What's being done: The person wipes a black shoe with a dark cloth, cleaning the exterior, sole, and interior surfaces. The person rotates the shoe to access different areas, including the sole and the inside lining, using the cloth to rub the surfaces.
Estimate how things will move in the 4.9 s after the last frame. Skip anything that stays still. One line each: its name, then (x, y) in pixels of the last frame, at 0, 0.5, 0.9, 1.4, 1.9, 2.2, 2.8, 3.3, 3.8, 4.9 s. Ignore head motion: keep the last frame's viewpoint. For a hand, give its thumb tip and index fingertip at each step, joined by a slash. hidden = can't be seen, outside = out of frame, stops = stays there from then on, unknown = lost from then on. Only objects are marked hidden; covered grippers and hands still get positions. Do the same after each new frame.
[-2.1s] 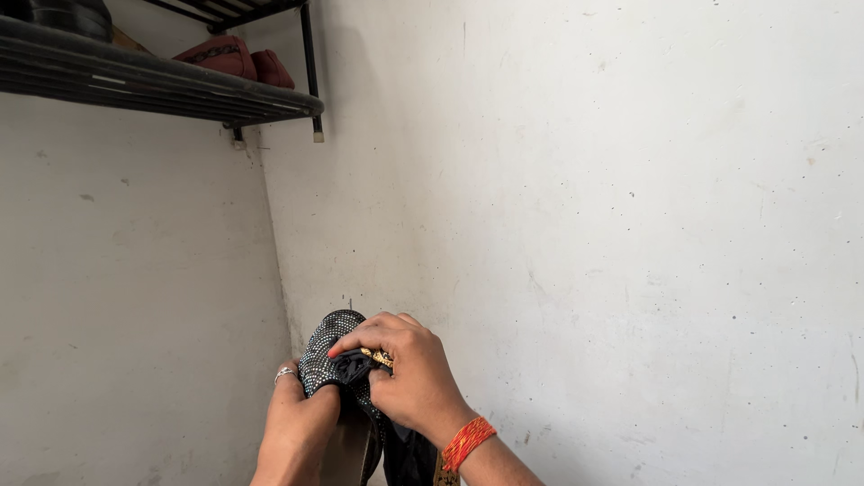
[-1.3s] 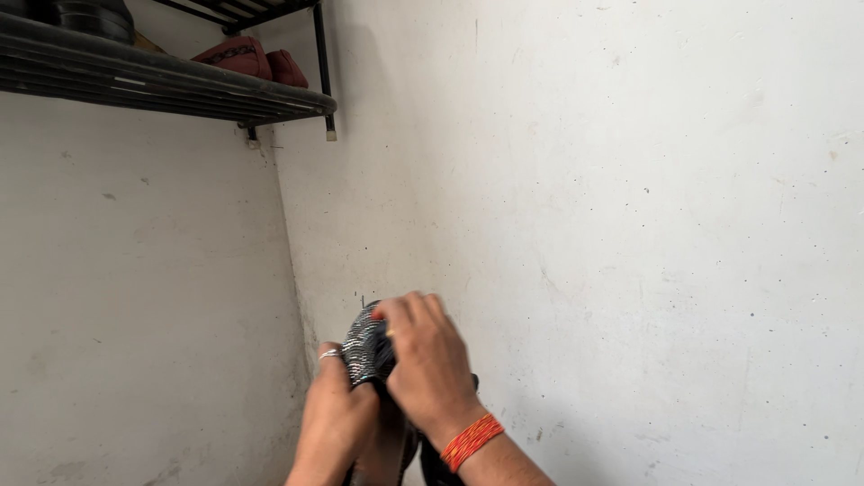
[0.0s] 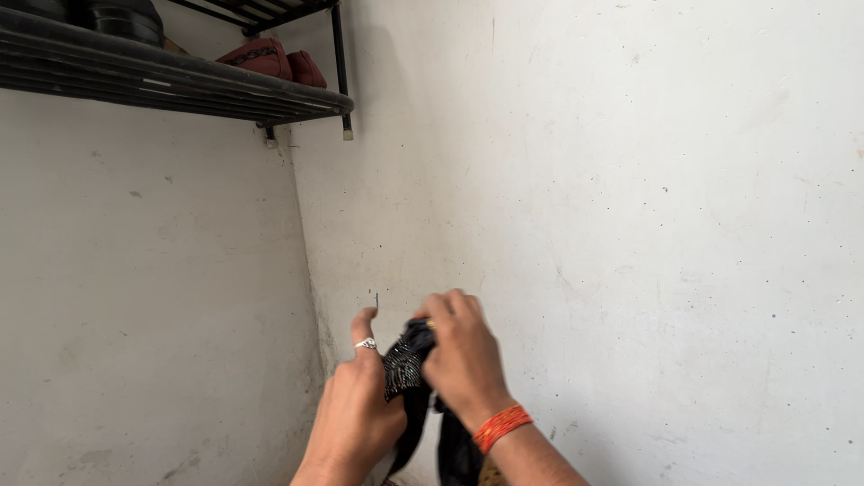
black rhinestone shoe: (408, 389) (391, 385) (370, 395) (399, 380) (373, 372) (378, 371) (385, 393) (406, 385) (383, 385) (390, 375)
dark cloth with gold trim: (452, 418) (436, 407) (401, 427) (469, 402) (441, 411) (447, 407) (430, 410) (451, 415) (424, 406) (439, 408)
left hand: (393, 391)/(364, 303) (382, 376)/(337, 296) (351, 376)/(314, 296) (383, 378)/(355, 293) (352, 352)/(338, 310) (360, 351)/(347, 319) (370, 358)/(356, 332) (424, 365)/(407, 363) (344, 342)/(368, 359) (360, 311)/(391, 357)
right hand: (439, 341)/(421, 324) (426, 355)/(387, 344) (397, 363)/(360, 356) (461, 332)/(443, 307) (425, 363)/(389, 351) (432, 346)/(403, 325) (409, 355)/(401, 316) (433, 345)/(435, 315) (413, 357)/(408, 334) (413, 334)/(397, 310)

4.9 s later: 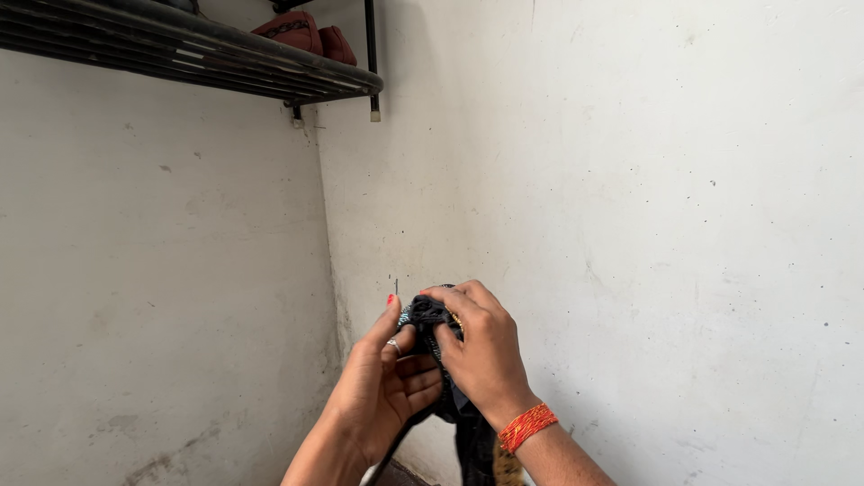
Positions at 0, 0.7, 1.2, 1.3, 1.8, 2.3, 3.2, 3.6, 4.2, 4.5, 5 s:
black rhinestone shoe: (416, 364) (364, 351) (363, 350) (352, 348) (340, 350) (322, 369) (325, 372) (348, 350) (303, 371) (353, 372) (363, 354)
dark cloth with gold trim: (466, 402) (434, 417) (428, 417) (416, 421) (402, 423) (378, 425) (365, 432) (376, 434) (359, 463) (387, 417) (421, 414)
left hand: (388, 294)/(417, 345) (281, 300)/(354, 335) (276, 304)/(370, 339) (258, 304)/(352, 339) (265, 298)/(348, 334) (317, 343)/(323, 345) (286, 345)/(303, 358) (319, 344)/(320, 340) (263, 349)/(280, 339) (325, 352)/(342, 340) (334, 362)/(356, 339)
right hand: (441, 323)/(425, 297) (427, 352)/(394, 328) (412, 351)/(383, 326) (404, 359)/(369, 339) (393, 346)/(351, 312) (389, 359)/(337, 341) (360, 342)/(320, 312) (370, 353)/(332, 321) (373, 408)/(317, 396) (389, 351)/(351, 322) (426, 394)/(380, 386)

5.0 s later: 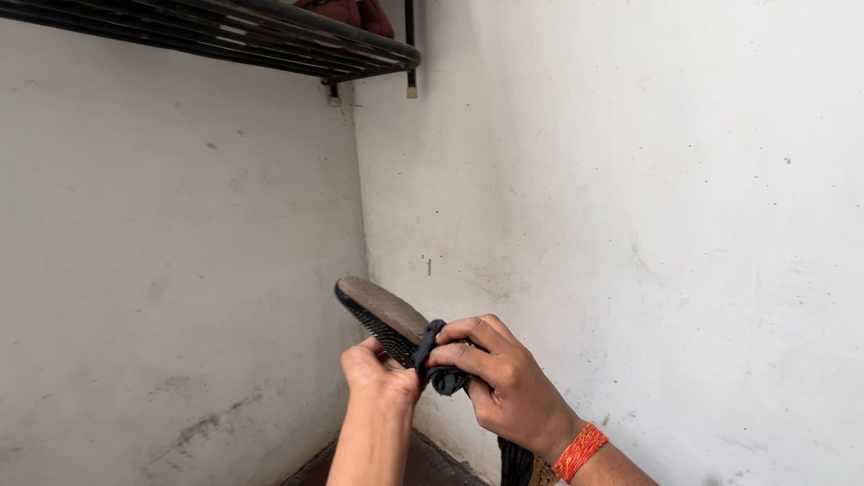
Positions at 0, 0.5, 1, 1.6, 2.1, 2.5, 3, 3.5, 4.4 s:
black rhinestone shoe: (405, 332) (389, 331) (414, 345) (483, 370) (467, 379) (445, 370) (456, 381) (414, 357) (405, 370)
dark cloth with gold trim: (475, 394) (504, 425) (545, 435) (582, 414) (555, 393) (471, 409) (479, 392) (429, 413) (428, 429)
left hand: (377, 338)/(398, 316) (348, 346)/(373, 320) (334, 344)/(398, 328) (465, 430)/(470, 412) (431, 344)/(493, 389) (408, 351)/(454, 378) (428, 356)/(476, 391) (380, 342)/(430, 370) (378, 346)/(411, 382)
right hand: (479, 375)/(434, 365) (507, 407)/(485, 397) (518, 341)/(514, 373) (557, 324)/(558, 288) (578, 292)/(571, 309) (440, 407)/(428, 394) (463, 357)/(453, 343) (419, 407)/(401, 391) (435, 428)/(401, 413)

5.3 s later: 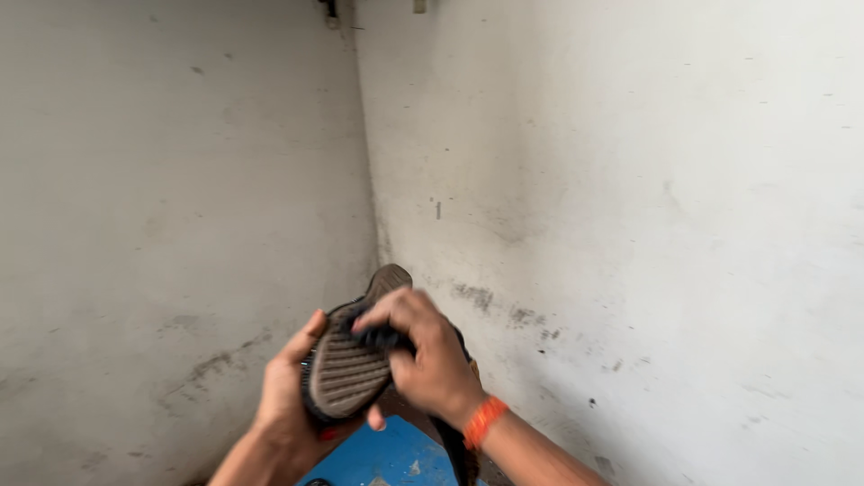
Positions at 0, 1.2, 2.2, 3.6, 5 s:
black rhinestone shoe: (358, 348) (371, 348) (373, 345) (347, 292) (362, 289)
dark cloth with gold trim: (419, 371) (424, 407) (424, 396) (387, 391) (422, 417)
left hand: (314, 318)/(363, 338) (345, 323)/(389, 355) (329, 294)/(372, 322) (281, 267)/(350, 281) (339, 273)/(355, 275)
right hand: (405, 347)/(367, 332) (411, 352)/(363, 333) (409, 318)/(360, 309) (366, 335)/(305, 315) (375, 358)/(352, 382)

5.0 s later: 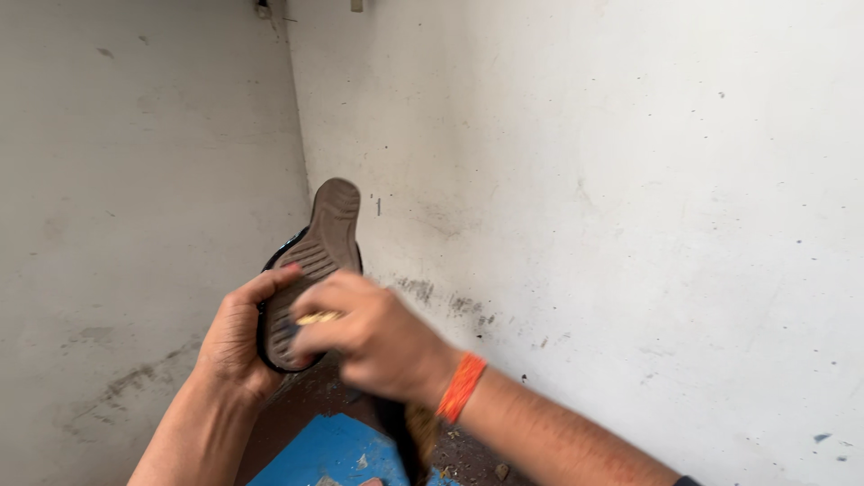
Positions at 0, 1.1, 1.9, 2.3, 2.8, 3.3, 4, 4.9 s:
black rhinestone shoe: (311, 275) (346, 298) (394, 280) (431, 266) (447, 271) (439, 287) (428, 292) (407, 310)
dark cloth with gold trim: (371, 381) (407, 337) (439, 308) (461, 302) (472, 296) (472, 293) (462, 301) (446, 305)
left hand: (288, 260)/(303, 263) (343, 325)/(346, 290) (356, 342)/(367, 263) (360, 305)/(399, 228) (417, 273)/(381, 275) (406, 289)/(391, 310) (388, 324)/(379, 307) (368, 324)/(357, 316)
right hand: (327, 333)/(306, 355) (400, 225)/(388, 225) (503, 218)/(464, 227) (523, 244)/(519, 251) (527, 241)/(535, 237) (504, 241)/(514, 229) (484, 230)/(494, 213) (455, 226)/(458, 208)

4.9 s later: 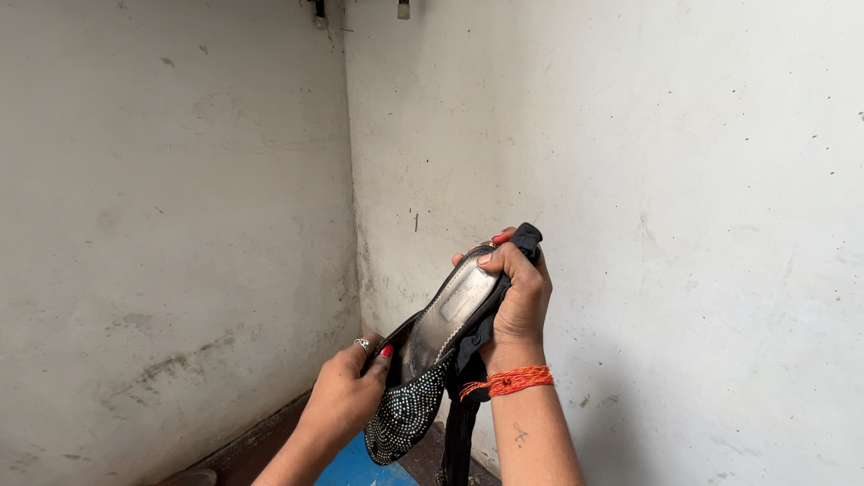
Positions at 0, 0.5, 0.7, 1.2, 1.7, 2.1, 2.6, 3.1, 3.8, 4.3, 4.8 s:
black rhinestone shoe: (429, 344) (440, 345) (450, 355) (455, 365) (432, 356) (401, 304) (426, 322) (439, 304) (423, 313) (439, 348) (446, 352)
dark cloth with gold trim: (473, 348) (489, 352) (504, 351) (514, 356) (491, 367) (454, 349) (466, 361) (447, 363) (455, 358) (482, 365) (479, 358)
left hand: (387, 352)/(377, 340) (396, 334)/(402, 347) (391, 326)/(418, 358) (410, 347)/(395, 373) (392, 351)/(399, 363) (361, 287)/(366, 294) (375, 302)/(408, 314) (394, 308)/(407, 303) (386, 321)/(402, 286) (411, 333)/(428, 343) (415, 324)/(422, 336)
right hand: (492, 258)/(499, 237) (519, 250)/(526, 236) (525, 254)/(529, 235) (521, 263)/(520, 226) (519, 262)/(521, 224) (488, 208)/(478, 200) (493, 204)/(511, 218) (515, 228)/(521, 225) (498, 201)/(502, 212) (494, 191)/(496, 200) (475, 183)/(492, 200)

